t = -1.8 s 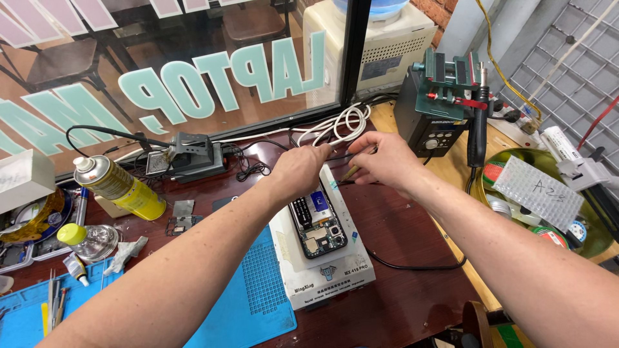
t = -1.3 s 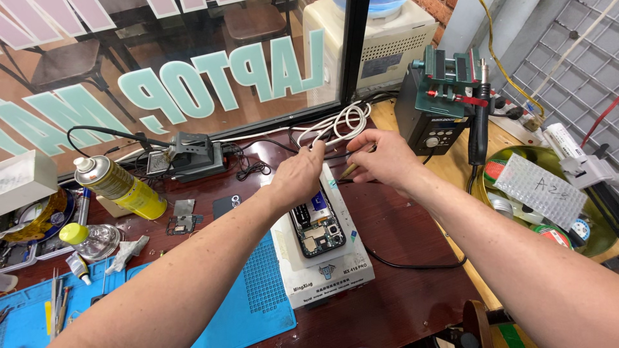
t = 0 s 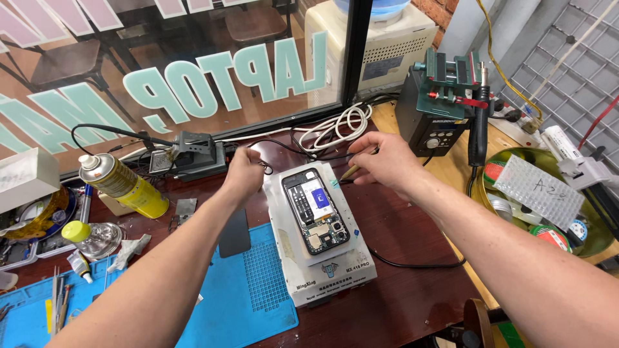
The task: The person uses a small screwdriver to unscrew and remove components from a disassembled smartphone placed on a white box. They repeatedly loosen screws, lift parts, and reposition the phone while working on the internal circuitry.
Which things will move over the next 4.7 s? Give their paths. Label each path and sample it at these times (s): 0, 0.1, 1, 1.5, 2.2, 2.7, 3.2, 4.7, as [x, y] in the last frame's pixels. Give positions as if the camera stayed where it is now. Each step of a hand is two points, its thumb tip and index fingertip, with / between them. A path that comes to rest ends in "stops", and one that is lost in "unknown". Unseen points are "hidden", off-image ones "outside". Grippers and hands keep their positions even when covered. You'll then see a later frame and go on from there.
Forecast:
small brass screwdriver: [354, 168] [353, 168] [335, 162] [327, 165] hidden hidden hidden [319, 169]
left hand: [256, 169]/[256, 156] [259, 175]/[258, 162] [273, 183]/[276, 176] [280, 186]/[275, 177] [292, 173]/[296, 166] [301, 186]/[304, 176] [301, 188]/[304, 178] [261, 186]/[263, 183]
right hand: [354, 159]/[351, 153] [352, 159]/[349, 152] [332, 156]/[330, 149] [324, 153]/[321, 144] [310, 148]/[304, 144] [318, 155]/[304, 150] [315, 151]/[302, 148] [318, 161]/[310, 150]

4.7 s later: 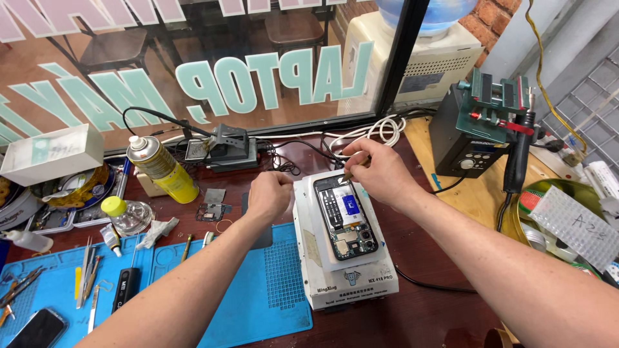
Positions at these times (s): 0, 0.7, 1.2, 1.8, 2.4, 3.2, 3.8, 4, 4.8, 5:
small brass screwdriver: [352, 174] hidden hidden hidden hidden [346, 165] [378, 177] [388, 199] [394, 258] [396, 273]
left hand: [289, 184]/[291, 182] [302, 193]/[305, 191] [305, 193]/[306, 189] [321, 177]/[327, 172] [322, 183]/[330, 176] [329, 182]/[333, 182] [334, 186]/[339, 185] [337, 182]/[342, 179] [331, 185]/[340, 171] [333, 187]/[340, 173]
right hand: [352, 167]/[344, 155] [327, 164]/[334, 159] [334, 161]/[321, 158] [334, 161]/[325, 160] [341, 167]/[320, 161] [352, 153]/[340, 145] [384, 159]/[380, 142] [397, 181]/[392, 165] [402, 251]/[397, 266] [399, 262]/[394, 299]

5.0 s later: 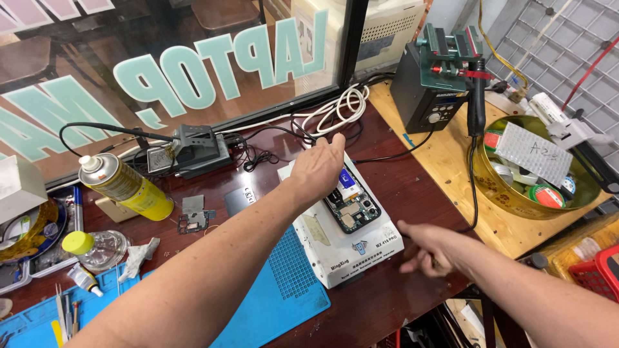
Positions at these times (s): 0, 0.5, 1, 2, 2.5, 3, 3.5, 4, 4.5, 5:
small brass screwdriver: [403, 232] [413, 265] [410, 262] [404, 164] [356, 151] [357, 143] [333, 148] [327, 148] [323, 153] hidden
left hand: [328, 164]/[332, 149] [330, 166]/[334, 148] [330, 166]/[333, 149] [280, 145]/[284, 133] [279, 173]/[280, 163] [292, 166]/[290, 160] [292, 166]/[291, 163] [304, 172]/[298, 159] [318, 179]/[305, 161] [323, 180]/[311, 163]
right hand: [400, 222]/[403, 257] [388, 226]/[364, 262] [381, 233]/[364, 256] [411, 144]/[396, 151] [376, 121]/[361, 133] [358, 131]/[359, 124] [326, 143]/[325, 130] [321, 145]/[317, 130] [322, 146]/[308, 129] [308, 148]/[304, 143]

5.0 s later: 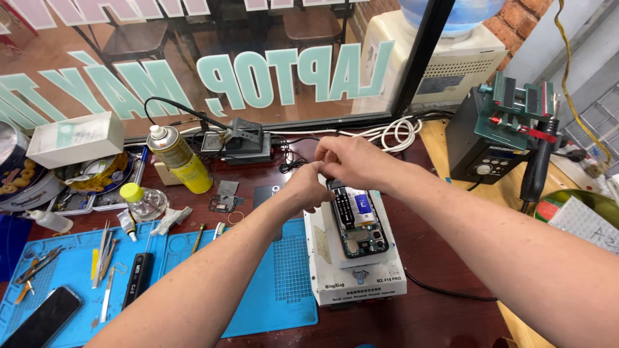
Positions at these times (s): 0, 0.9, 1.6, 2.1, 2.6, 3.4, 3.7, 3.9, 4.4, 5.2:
small brass screwdriver: hidden hidden hidden [341, 165] [359, 154] [382, 164] hidden hidden hidden hidden
black phone speaker module: [342, 181] [342, 181] [342, 181] [342, 181] [342, 181] [342, 181] [342, 181] [336, 184] [334, 186] [337, 155]
left hand: [335, 199]/[330, 180] [335, 199]/[328, 178] [335, 199]/[330, 178] [322, 180]/[327, 160] [304, 181]/[305, 166] [312, 184]/[313, 175] [335, 187]/[325, 171] [344, 202]/[331, 180] [349, 201]/[332, 178] [324, 163]/[329, 168]
right hand: [323, 165]/[322, 159] [322, 160]/[313, 158] [321, 167]/[317, 159] [341, 158]/[328, 153] [359, 145]/[356, 135] [382, 159]/[376, 148] [345, 185]/[345, 173] [346, 185]/[348, 181] [349, 189]/[351, 185] [372, 151]/[368, 151]

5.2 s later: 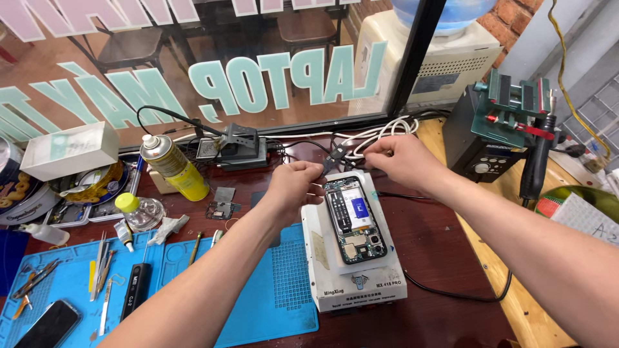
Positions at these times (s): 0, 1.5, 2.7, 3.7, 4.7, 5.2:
small brass screwdriver: hidden [342, 176] [399, 188] [382, 195] [378, 194] [390, 184]
black phone speaker module: [334, 159] [267, 221] [242, 216] [239, 207] stops
left hand: [321, 168]/[326, 173] [263, 215]/[267, 213] [242, 206]/[243, 200] [320, 189]/[323, 175] [320, 185]/[325, 185] [323, 175]/[331, 180]
right hand: [368, 155]/[364, 155] [331, 179]/[325, 167] [414, 158]/[396, 171] [363, 202]/[365, 202] [365, 205]/[364, 205] [385, 195]/[383, 198]

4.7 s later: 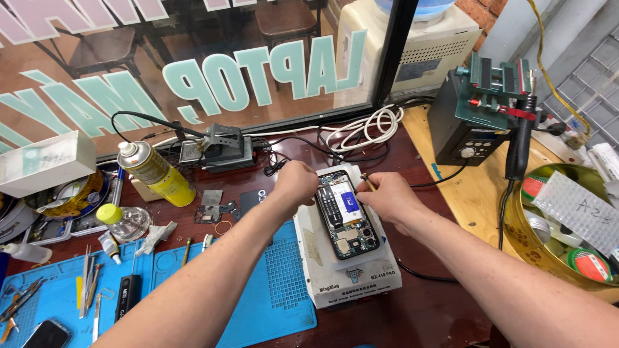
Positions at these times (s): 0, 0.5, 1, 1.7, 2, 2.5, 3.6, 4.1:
disassembled smartphone: [346, 215] [348, 206] [338, 180] [345, 194] [344, 200] [329, 198] stops
small brass screwdriver: [370, 184] [382, 173] [389, 161] [372, 159] [363, 160] [335, 148] [254, 228] [234, 227]
white curved tweezers: hidden hidden hidden hidden hidden outside outside [80, 341]
left hand: [311, 180]/[317, 180] [313, 170]/[322, 174] [301, 203]/[299, 193] [327, 208]/[334, 217] [326, 214]/[327, 221] [322, 204]/[320, 207] [195, 245]/[198, 245] [107, 339]/[115, 340]
right hand: [358, 197]/[357, 197] [377, 185]/[376, 188] [377, 161]/[377, 165] [356, 164]/[359, 165] [350, 169]/[353, 170] [331, 153]/[336, 160] [242, 218]/[250, 219] [225, 220]/[233, 219]

